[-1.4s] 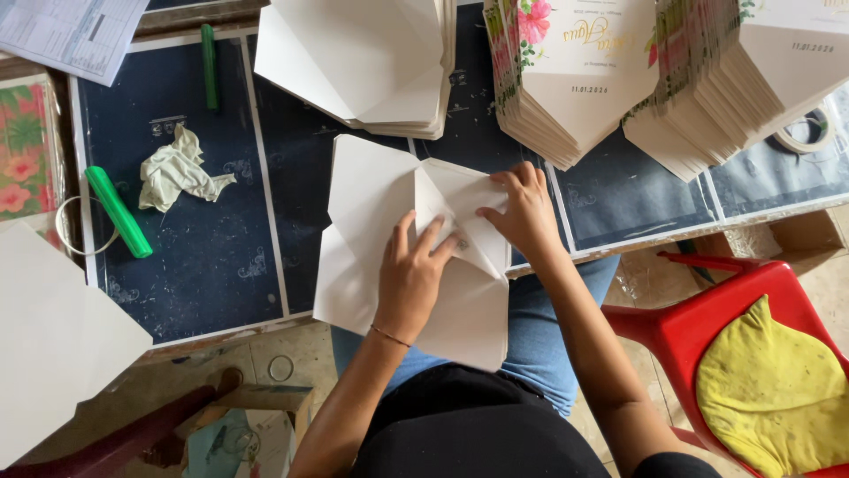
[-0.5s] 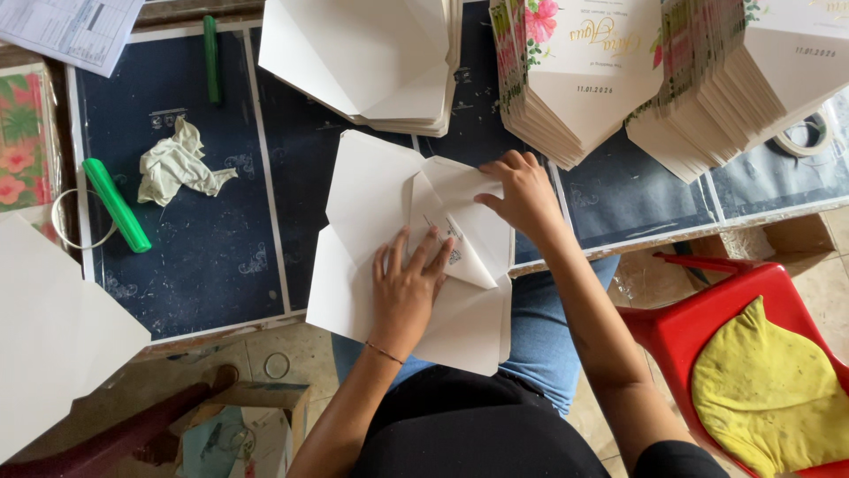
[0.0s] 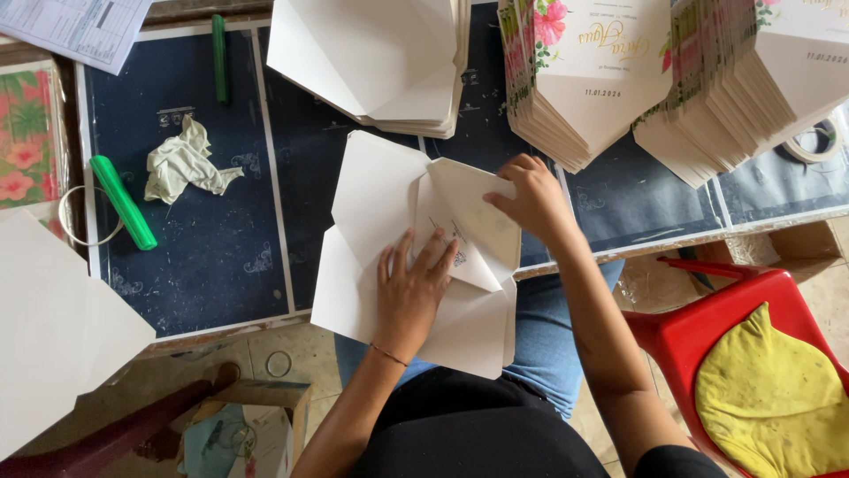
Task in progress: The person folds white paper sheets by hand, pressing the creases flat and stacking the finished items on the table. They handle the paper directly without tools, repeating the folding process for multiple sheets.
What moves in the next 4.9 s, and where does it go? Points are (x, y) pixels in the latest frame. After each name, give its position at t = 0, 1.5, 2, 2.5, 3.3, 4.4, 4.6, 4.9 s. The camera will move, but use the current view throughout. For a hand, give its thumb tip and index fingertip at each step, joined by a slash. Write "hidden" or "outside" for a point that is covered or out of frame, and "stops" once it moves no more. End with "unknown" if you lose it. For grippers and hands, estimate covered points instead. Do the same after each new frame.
small batch of white envelope blanks: (418, 255) (416, 257) (415, 256) (410, 261) (413, 257) (369, 48) stops
left hand: (445, 278)/(457, 246) (430, 273)/(453, 242) (428, 264)/(463, 230) (429, 263)/(444, 248) (428, 256)/(444, 219) (455, 274)/(453, 231) (459, 275)/(455, 234) (458, 271)/(421, 215)
right hand: (491, 198)/(499, 182) (484, 209)/(494, 200) (475, 211)/(474, 182) (498, 207)/(513, 181) (453, 282)/(472, 211) (502, 196)/(513, 175) (500, 195)/(509, 178) (439, 243)/(469, 185)

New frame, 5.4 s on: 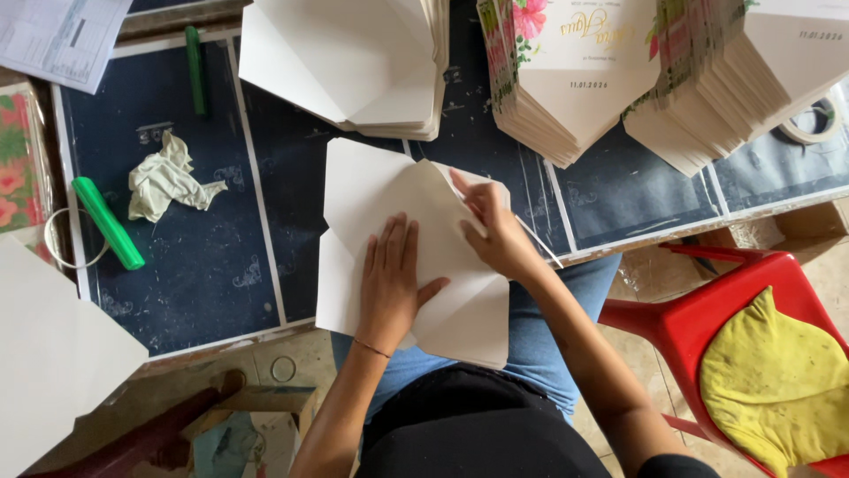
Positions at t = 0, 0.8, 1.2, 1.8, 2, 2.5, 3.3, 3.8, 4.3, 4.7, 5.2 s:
small batch of white envelope blanks: (415, 252) (411, 256) (407, 261) (407, 257) (412, 253) (406, 262) (409, 255) (350, 100) (340, 63) stops
small batch of white envelope blanks: hidden hidden hidden hidden hidden hidden hidden (410, 291) (416, 253) stops
left hand: (450, 279)/(414, 224) (435, 244)/(447, 229) (433, 284)/(435, 236) (425, 268)/(456, 228) (436, 248)/(454, 231) (446, 288)/(436, 246) (450, 254)/(428, 211) (385, 306)/(357, 300) (432, 271)/(440, 240) (432, 271)/(440, 238) (433, 273)/(441, 230)
right hand: (452, 222)/(459, 194) (486, 212)/(503, 181) (459, 219)/(463, 198) (487, 208)/(502, 169) (488, 215)/(505, 182) (455, 229)/(466, 208) (482, 265)/(482, 241) (492, 30)/outside (488, 211)/(506, 184) (469, 220)/(474, 195) (434, 233)/(426, 192)

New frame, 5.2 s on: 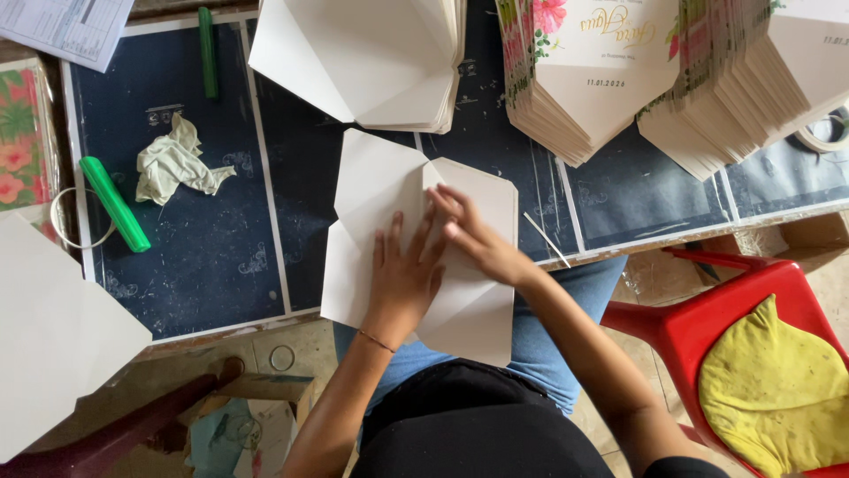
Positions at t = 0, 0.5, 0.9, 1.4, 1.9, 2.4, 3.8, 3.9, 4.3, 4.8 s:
thick stack of white envelope blanks: (365, 58) (365, 58) (365, 58) (365, 58) (365, 58) (365, 58) (365, 58) (362, 51) (348, 19) (384, 112)
small batch of white envelope blanks: (421, 248) (418, 253) (413, 261) (411, 255) (412, 259) (400, 266) (435, 169) (404, 64) (342, 10) hidden
left hand: (439, 268)/(449, 225) (447, 243)/(462, 226) (429, 278)/(444, 238) (419, 263)/(428, 226) (438, 249)/(457, 232) (420, 283)/(436, 251) (340, 298)/(302, 287) (324, 293)/(282, 279) (304, 280)/(285, 256) (301, 274)/(269, 250)
right hand: (443, 227)/(436, 186) (486, 220)/(514, 184) (495, 206)/(508, 175) (427, 229)/(426, 196) (489, 214)/(513, 183) (483, 211)/(495, 193) (569, 183)/(584, 162) (544, 77)/(563, 51) (448, 67)/(435, 118) (447, 169)/(456, 152)

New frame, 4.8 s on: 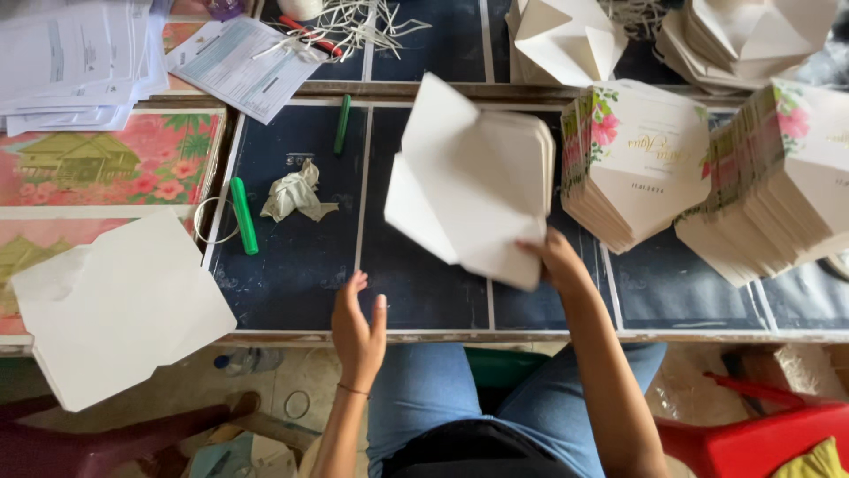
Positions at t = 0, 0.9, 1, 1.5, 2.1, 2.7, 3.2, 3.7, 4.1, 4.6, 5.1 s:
thick stack of white envelope blanks: (471, 186) (488, 259) (493, 271) (486, 291) (526, 295) (507, 362) (522, 399) (495, 371) (509, 376) (494, 381) (488, 391)
left hand: (380, 297)/(361, 272) (406, 283)/(402, 241) (412, 282)/(394, 234) (406, 264)/(432, 231) (397, 326)/(478, 279) (454, 397)/(416, 354) (490, 431)/(464, 387) (493, 357)/(463, 323) (492, 361)/(491, 287) (485, 465)/(492, 477) (512, 465)/(499, 475)
right hand: (511, 239)/(518, 228) (592, 323)/(612, 272) (578, 318)/(612, 249) (594, 280)/(588, 254) (546, 281)/(536, 288) (712, 385)/(598, 352) (556, 441)/(582, 397) (510, 378)/(506, 304) (520, 373)/(516, 333) (518, 371)/(508, 333) (508, 369)/(498, 328)

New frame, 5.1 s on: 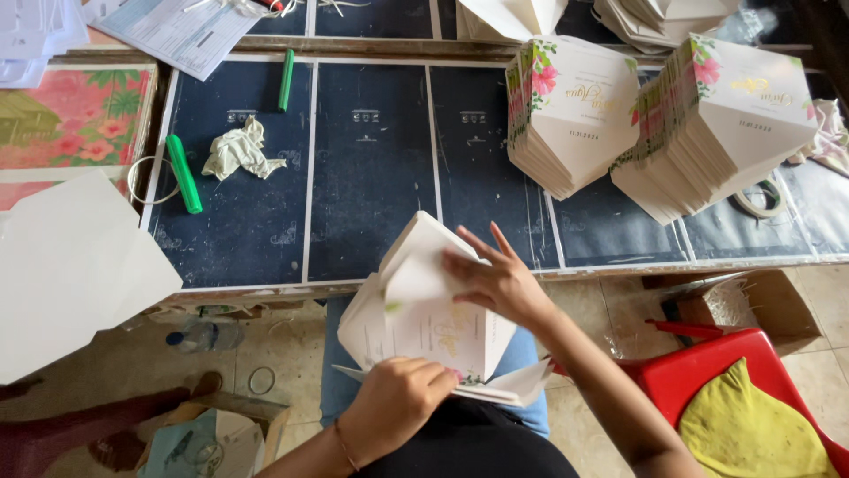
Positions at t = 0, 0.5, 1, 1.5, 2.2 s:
left hand: (457, 379)/(445, 388) (453, 384)/(452, 386) (453, 374)/(450, 362) (455, 372)/(471, 338) (449, 380)/(441, 372)
right hand: (455, 300)/(442, 260) (457, 304)/(447, 281) (450, 307)/(443, 252) (453, 307)/(433, 250) (462, 354)/(436, 329)

